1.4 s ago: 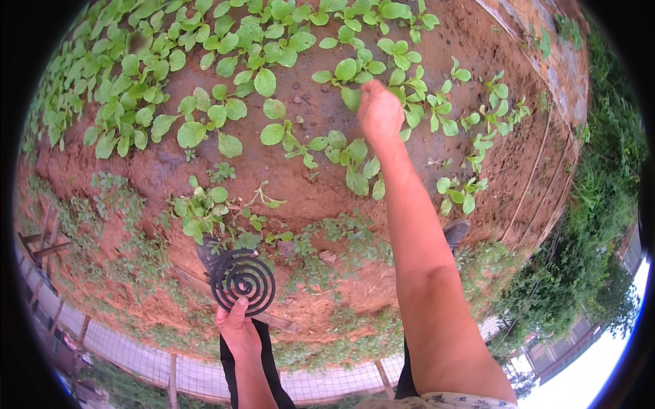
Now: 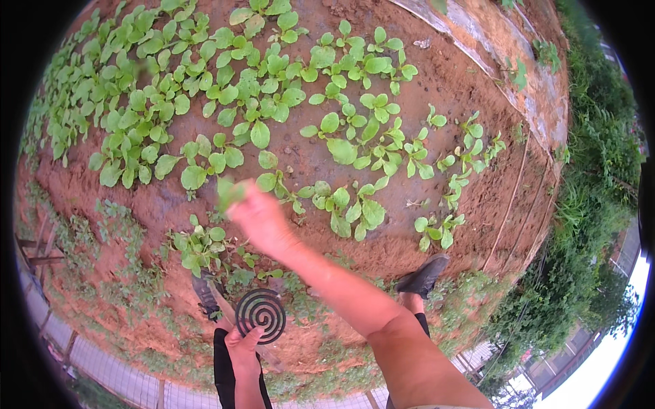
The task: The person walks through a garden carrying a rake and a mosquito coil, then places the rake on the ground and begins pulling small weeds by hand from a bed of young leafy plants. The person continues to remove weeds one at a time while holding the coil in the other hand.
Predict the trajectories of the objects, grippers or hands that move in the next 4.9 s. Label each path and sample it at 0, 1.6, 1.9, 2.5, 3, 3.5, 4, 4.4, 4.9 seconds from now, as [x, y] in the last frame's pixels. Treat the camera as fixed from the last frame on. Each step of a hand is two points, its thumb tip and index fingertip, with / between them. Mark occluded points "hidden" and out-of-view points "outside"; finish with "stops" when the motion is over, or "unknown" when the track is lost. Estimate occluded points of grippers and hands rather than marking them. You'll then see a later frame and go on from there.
small green seedling: [377, 65] [377, 65] [377, 65] [377, 65] [377, 65] [377, 65] [377, 65] [377, 65] [355, 79]
right hand: [237, 207]/[237, 197] [386, 85]/[388, 76] [383, 84]/[388, 73] [387, 78]/[382, 79] [404, 92]/[402, 88] [385, 82]/[388, 78] [388, 80]/[389, 79] [386, 85]/[388, 80] [356, 98]/[358, 86]

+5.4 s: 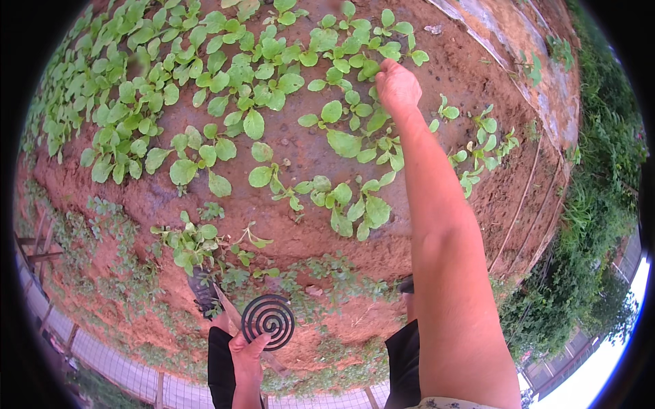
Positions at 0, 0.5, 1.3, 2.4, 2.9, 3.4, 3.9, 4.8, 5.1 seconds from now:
black spiral mosquito coil: [268, 322] [267, 323] [269, 323] [285, 333] [287, 327] [281, 329] [283, 328] stops
flat wooden stick: [235, 319] [234, 321] [237, 320] [259, 328] [262, 325] [253, 323] stops
small green seedling: [370, 70] [371, 57] [370, 54] [167, 276] hidden hidden hidden hidden hidden
left hand: [268, 337]/[263, 327] [268, 338]/[262, 332] [269, 337]/[263, 332] [285, 339]/[284, 334] [288, 337]/[286, 331] [282, 340]/[279, 336] stops
right hand: [382, 78]/[381, 70] [379, 61]/[373, 58] [377, 59]/[373, 47] [176, 270]/[170, 263] [316, 141]/[317, 141] [360, 62]/[357, 52] [346, 78]/[340, 64] [356, 74]/[363, 63] [334, 64]/[330, 49]

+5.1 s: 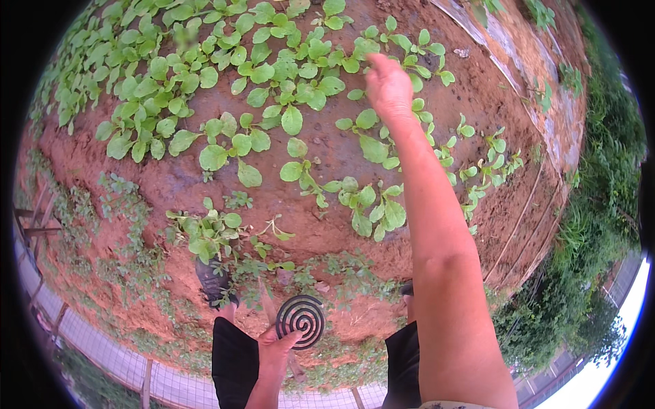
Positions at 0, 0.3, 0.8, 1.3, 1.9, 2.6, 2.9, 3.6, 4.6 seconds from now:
right hand: [372, 74]/[369, 59] [358, 88]/[355, 80] [368, 68]/[366, 58] [336, 98]/[330, 87] [315, 110]/[310, 99] [298, 87]/[302, 80] [316, 75]/[316, 79] [338, 68]/[347, 60] [250, 158]/[243, 142]

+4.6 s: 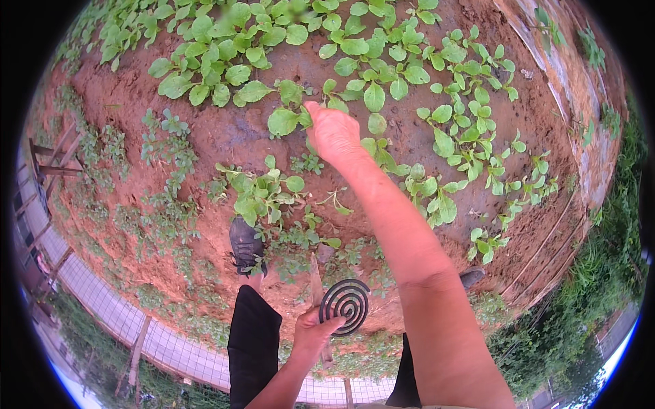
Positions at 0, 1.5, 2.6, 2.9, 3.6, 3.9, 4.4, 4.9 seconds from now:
black spiral mosquito coil: [344, 307] [344, 306] [353, 313] [362, 315] [370, 319] [373, 320] [379, 322] [379, 326]
flat wooden stick: [316, 291] [315, 289] [329, 295] [341, 300] [351, 302] [355, 303] [363, 301] [370, 312]
bunch of pulled leafy seedlings: [260, 194] [260, 194] [260, 194] [255, 199] [153, 206] [156, 166] stops
broad-leaved green seedling: [253, 93] [249, 100] [226, 175] hidden hidden hidden hidden hidden
left hand: [342, 319]/[340, 314] [342, 319]/[339, 314] [354, 321]/[352, 313] [364, 326]/[362, 321] [364, 321]/[365, 316] [371, 330]/[369, 321] [378, 332]/[377, 327] [375, 344]/[370, 332]
right hand: [320, 125]/[313, 108] [273, 92]/[272, 96] [256, 181]/[242, 167] [275, 195]/[263, 183] [145, 201]/[139, 192] [185, 217]/[181, 210] [217, 147]/[216, 141] [285, 174]/[282, 163]

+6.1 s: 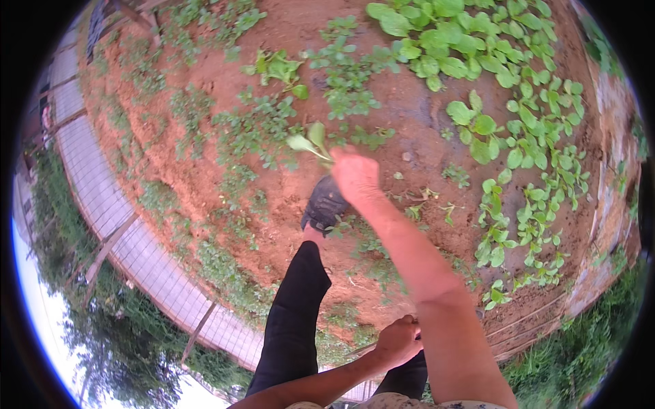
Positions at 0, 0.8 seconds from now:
flat wooden stick: [366, 348] [417, 310]
pale long-stemmed seedling: [310, 143] [287, 42]
left hand: [421, 339]/[422, 329] [415, 340]/[408, 331]
right hand: [340, 167]/[337, 161] [474, 148]/[477, 142]

